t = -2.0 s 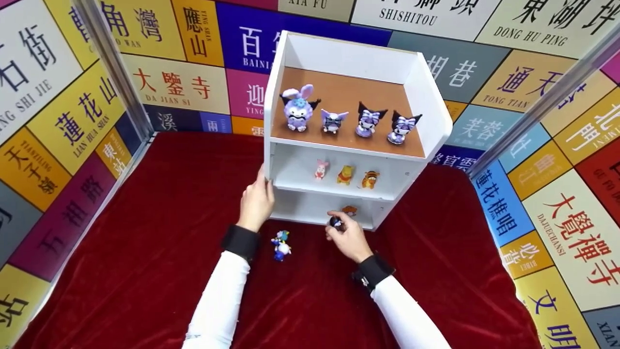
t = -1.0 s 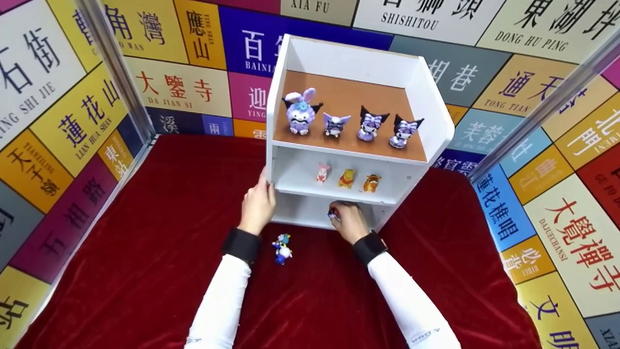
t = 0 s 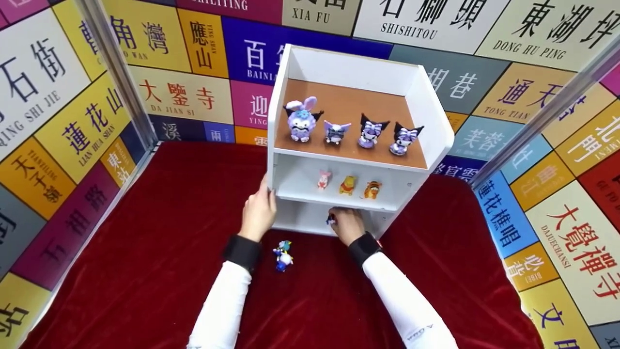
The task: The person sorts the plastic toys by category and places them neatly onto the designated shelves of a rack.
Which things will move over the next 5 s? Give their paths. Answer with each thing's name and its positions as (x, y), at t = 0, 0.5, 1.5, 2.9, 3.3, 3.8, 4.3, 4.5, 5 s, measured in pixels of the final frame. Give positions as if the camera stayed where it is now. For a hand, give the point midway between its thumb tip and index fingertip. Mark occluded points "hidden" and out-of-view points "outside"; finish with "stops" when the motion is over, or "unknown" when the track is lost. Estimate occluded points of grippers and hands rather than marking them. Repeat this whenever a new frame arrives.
small teal-hatted figurine: (283, 247) (283, 247) (283, 247) (282, 247) (285, 245) (302, 232) (310, 227) (314, 224) (313, 215)
right hand: (338, 216) (339, 216) (289, 250) (293, 244) (292, 235) (305, 229) (312, 225) (316, 219) (316, 209)

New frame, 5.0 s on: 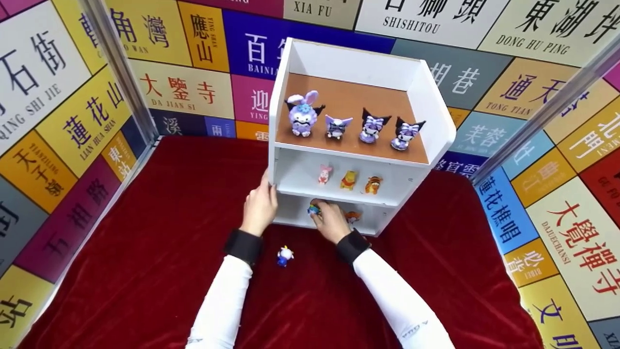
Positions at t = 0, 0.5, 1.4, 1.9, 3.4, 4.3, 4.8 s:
small blue and white figurine: (285, 256) (285, 256) (285, 256) (283, 258) (299, 232) (299, 225) (301, 217)
right hand: (316, 204) (317, 207) (314, 207) (283, 254) (301, 230) (303, 220) (304, 211)

